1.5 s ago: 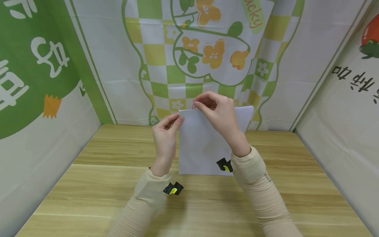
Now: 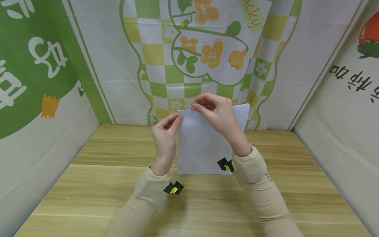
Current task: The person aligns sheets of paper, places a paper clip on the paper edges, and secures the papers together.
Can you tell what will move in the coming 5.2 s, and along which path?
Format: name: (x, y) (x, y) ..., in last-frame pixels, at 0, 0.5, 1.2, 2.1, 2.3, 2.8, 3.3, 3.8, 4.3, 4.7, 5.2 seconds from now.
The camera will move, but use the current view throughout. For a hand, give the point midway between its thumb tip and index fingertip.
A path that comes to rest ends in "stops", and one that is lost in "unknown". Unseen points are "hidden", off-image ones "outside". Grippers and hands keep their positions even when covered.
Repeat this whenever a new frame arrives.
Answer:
right hand: (188, 106) (188, 106) (189, 107) (190, 109) (190, 109) (189, 110) (189, 111) (190, 111) stops

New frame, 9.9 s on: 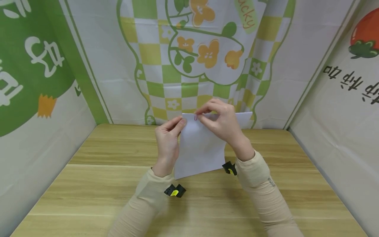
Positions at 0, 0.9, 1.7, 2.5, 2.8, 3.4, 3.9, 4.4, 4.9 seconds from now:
red paper clip: (195, 117) (195, 116) (193, 115) (190, 115) (190, 115) (186, 112) (184, 111) (183, 108) (183, 107)
left hand: (179, 118) (179, 117) (177, 117) (175, 117) (174, 117) (172, 115) (170, 113) stops
right hand: (192, 114) (195, 113) (206, 113) (217, 110) (222, 107) (230, 110) (226, 123) (225, 129) (225, 130)

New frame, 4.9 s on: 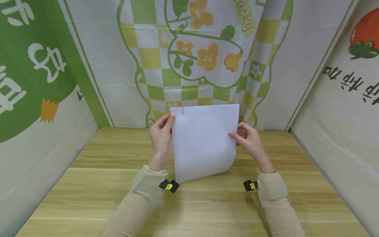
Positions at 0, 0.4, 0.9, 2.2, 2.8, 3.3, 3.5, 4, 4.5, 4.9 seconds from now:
stack of white paper sheets: (204, 143) (204, 142) (204, 146) (205, 156) (205, 161) (205, 162) (206, 163) (206, 165) (208, 166) (208, 168)
red paper clip: (182, 110) (182, 110) (182, 107) (186, 116) (188, 122) (190, 124) (190, 126) (190, 129) (191, 132) (192, 134)
left hand: (169, 115) (170, 115) (170, 115) (174, 122) (177, 126) (178, 129) (179, 130) (179, 133) (180, 137) (181, 140)
right hand: (225, 132) (225, 132) (223, 130) (221, 138) (222, 143) (222, 145) (222, 145) (221, 147) stops

